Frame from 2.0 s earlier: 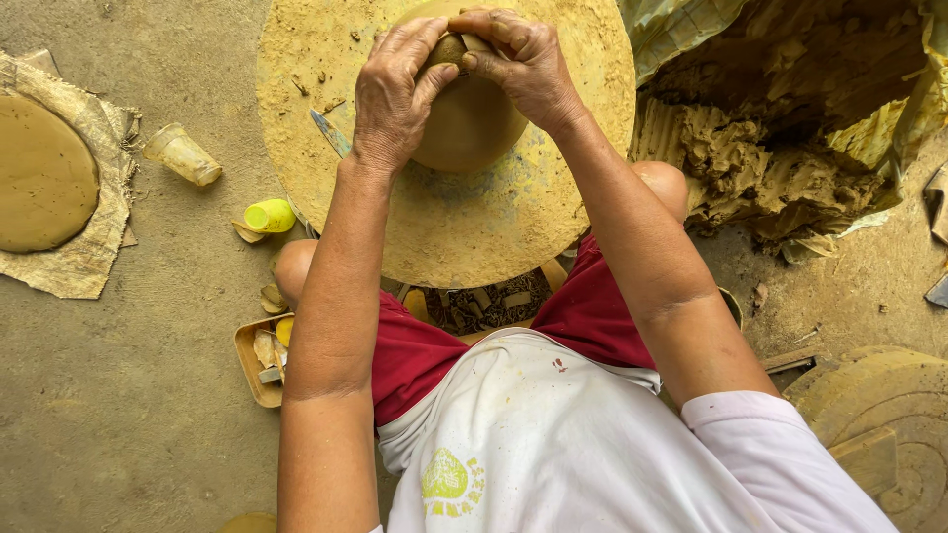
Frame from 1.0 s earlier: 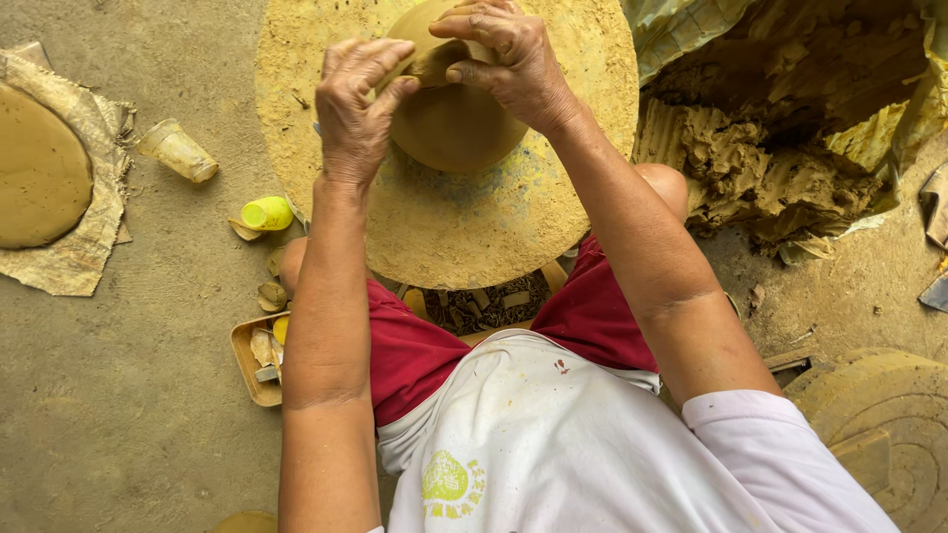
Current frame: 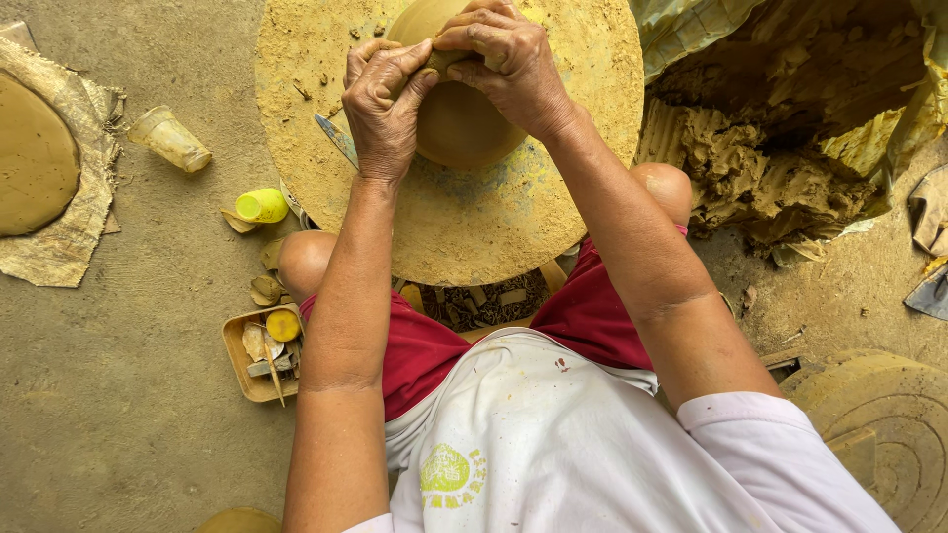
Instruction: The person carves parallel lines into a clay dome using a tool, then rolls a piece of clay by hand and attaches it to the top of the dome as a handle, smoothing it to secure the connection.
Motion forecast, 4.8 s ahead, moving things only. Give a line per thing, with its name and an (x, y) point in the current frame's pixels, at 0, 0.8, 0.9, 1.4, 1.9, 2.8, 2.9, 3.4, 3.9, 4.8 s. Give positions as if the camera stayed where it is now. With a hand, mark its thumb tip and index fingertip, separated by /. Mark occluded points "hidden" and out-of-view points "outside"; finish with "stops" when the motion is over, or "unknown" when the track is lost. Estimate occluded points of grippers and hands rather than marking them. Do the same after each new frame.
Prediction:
small oblong clay handle: (444, 59) (441, 60) (439, 58) (437, 59) (458, 50) (444, 54) (440, 60) (437, 66) (444, 71) (451, 37)
round clay-covered pottery wheel: (449, 102) (449, 102) (449, 102) (449, 102) (449, 102) (449, 102) (449, 102) (449, 102) (451, 108) (467, 97)
left hand: (442, 78)/(429, 48) (427, 85)/(413, 56) (428, 86)/(412, 57) (429, 95)/(394, 41) (467, 62)/(451, 33) (433, 84)/(413, 47) (434, 83)/(415, 48) (449, 88)/(401, 19) (418, 182)/(371, 164) (392, 115)/(375, 78)
right hand: (442, 75)/(440, 44) (453, 76)/(448, 35) (452, 75)/(445, 31) (474, 70)/(467, 8) (462, 65)/(459, 33) (464, 66)/(459, 19) (461, 72)/(454, 25) (445, 76)/(441, 42) (519, 19)/outside (539, 58)/(537, 21)

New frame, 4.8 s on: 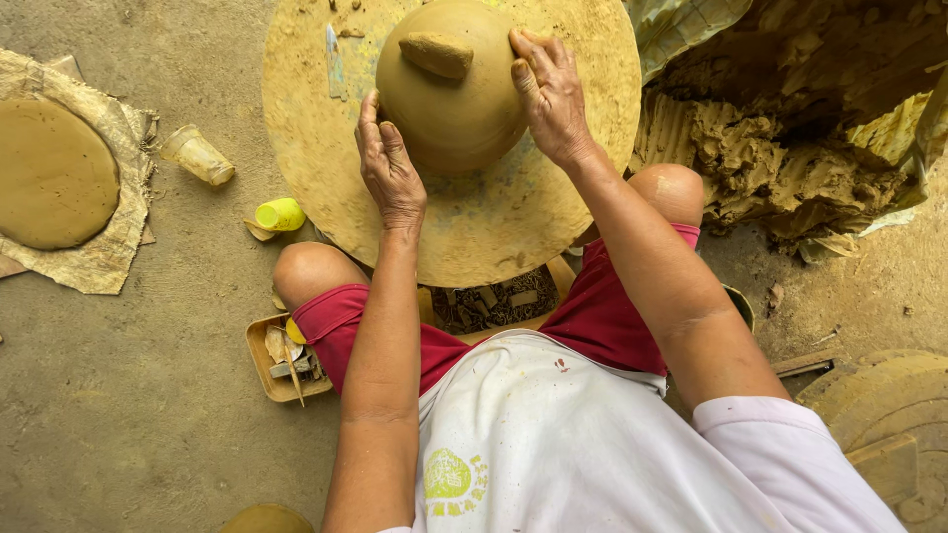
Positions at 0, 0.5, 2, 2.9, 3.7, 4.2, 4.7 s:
small oblong clay handle: (436, 53) (454, 50) (479, 79) (475, 70) stops
smooth clay dome: (452, 86) (462, 86) (475, 106) stops
left hand: (384, 127)/(369, 95) (389, 98)/(379, 59) (489, 106)/(479, 54) (460, 93)/(441, 33) (443, 81)/(423, 33) (458, 88)/(467, 47) (456, 88)/(468, 47)
right hand: (516, 66)/(515, 33) (525, 55)/(521, 18) (504, 116)/(492, 79) (493, 94)/(491, 50) (479, 98)/(490, 42) (481, 85)/(493, 41) (474, 93)/(491, 49)

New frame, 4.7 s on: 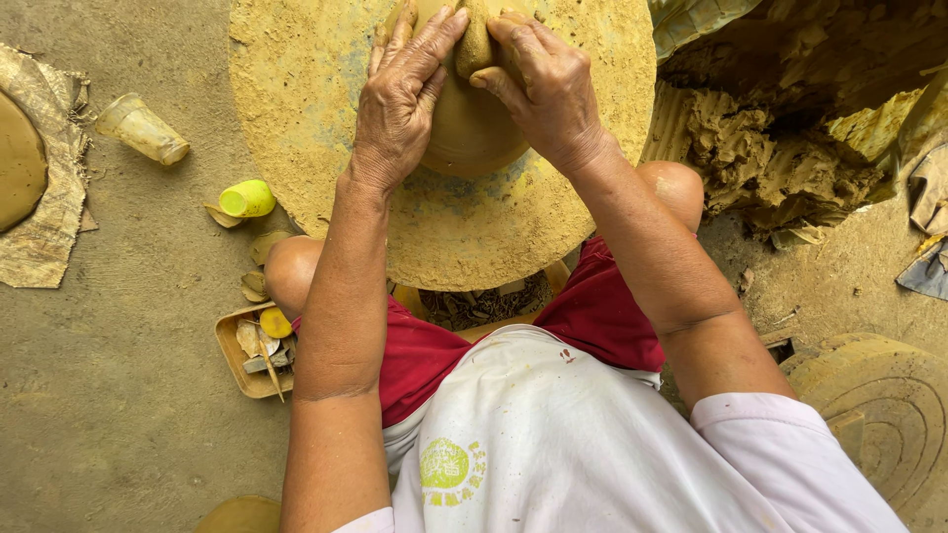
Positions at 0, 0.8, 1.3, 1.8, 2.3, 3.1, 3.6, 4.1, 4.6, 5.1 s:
left hand: (447, 65)/(464, 18) (448, 61)/(459, 8) (451, 69)/outside (472, 82)/outside (411, 53)/outside (420, 54)/outside (417, 54)/outside (415, 50)/outside (401, 72)/outside (490, 139)/(422, 85)
right hand: (469, 75)/(492, 24) (460, 75)/(493, 20) (479, 78)/(496, 11) (484, 70)/outside (512, 140)/(474, 89) (541, 126)/(492, 89) (530, 137)/(483, 102) (492, 151)/(467, 86) (501, 155)/(476, 89) (510, 120)/(522, 63)

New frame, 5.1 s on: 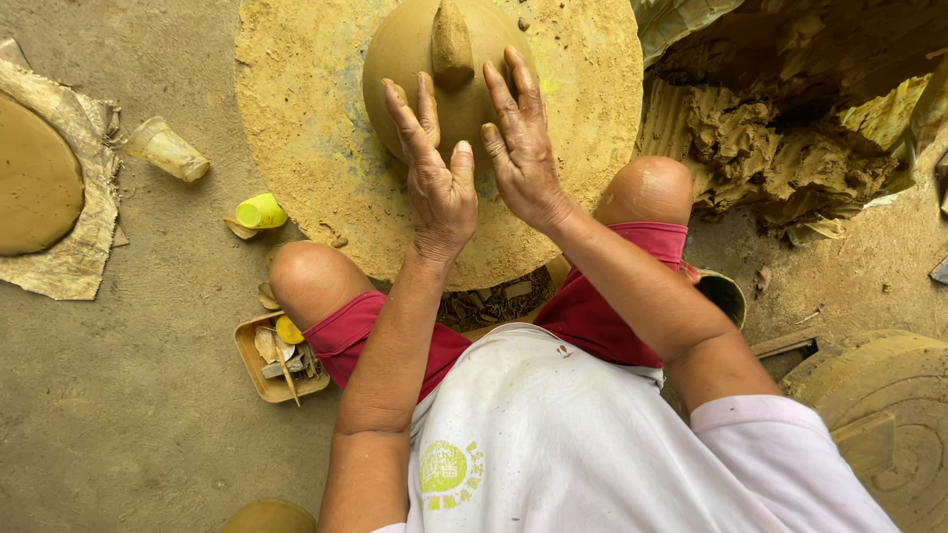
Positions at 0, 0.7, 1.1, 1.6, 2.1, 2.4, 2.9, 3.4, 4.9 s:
small oblong clay handle: (450, 46) (450, 46) (450, 46) (456, 55) (457, 60) (462, 64) stops
left hand: (461, 145)/(389, 97) (450, 100)/(385, 50) (448, 108)/(385, 56) (442, 94)/(395, 40) (438, 91)/(399, 35) (436, 89)/(408, 29) (435, 84)/(406, 24) (437, 64)/(409, 9) (458, 165)/(400, 104)
right hand: (482, 126)/(488, 72) (484, 87)/(480, 36) (477, 89)/(471, 43) (472, 89)/(473, 40) (481, 88)/(473, 39) (491, 87)/(474, 38) (477, 93)/(468, 35) (498, 61)/(474, 27) (480, 152)/(495, 80)

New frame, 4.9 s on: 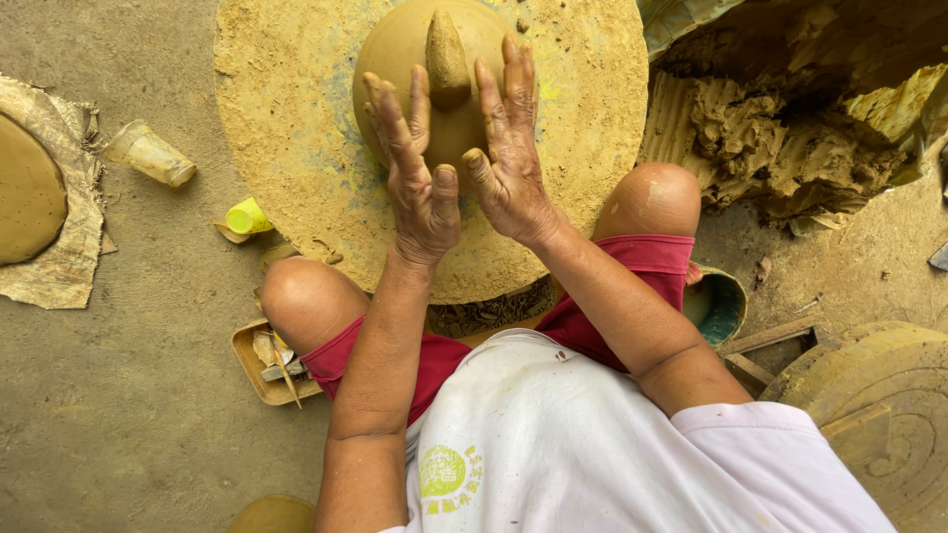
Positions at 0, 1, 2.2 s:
left hand: (443, 169)/(379, 101) (426, 168)/(370, 87) (442, 126)/(394, 46)
right hand: (467, 153)/(484, 72) (476, 145)/(471, 69) (466, 122)/(459, 48)

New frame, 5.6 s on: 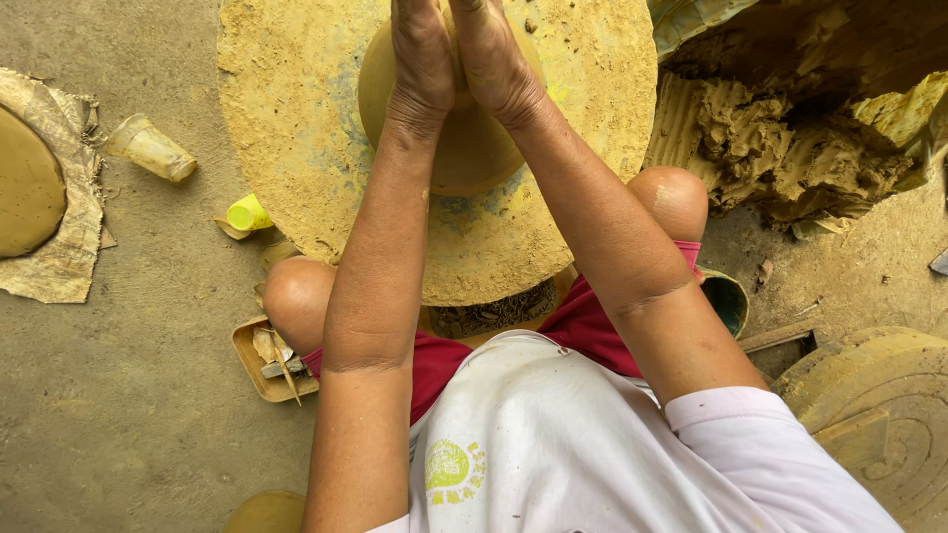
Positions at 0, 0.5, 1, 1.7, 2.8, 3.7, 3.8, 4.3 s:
small oblong clay handle: hidden (438, 59) (438, 59) (438, 59) (438, 59) (431, 67) (433, 67) (411, 74)
smooth clay dome: (450, 101) (450, 101) (450, 101) (450, 101) (450, 101) (450, 119) (455, 117) (434, 111)

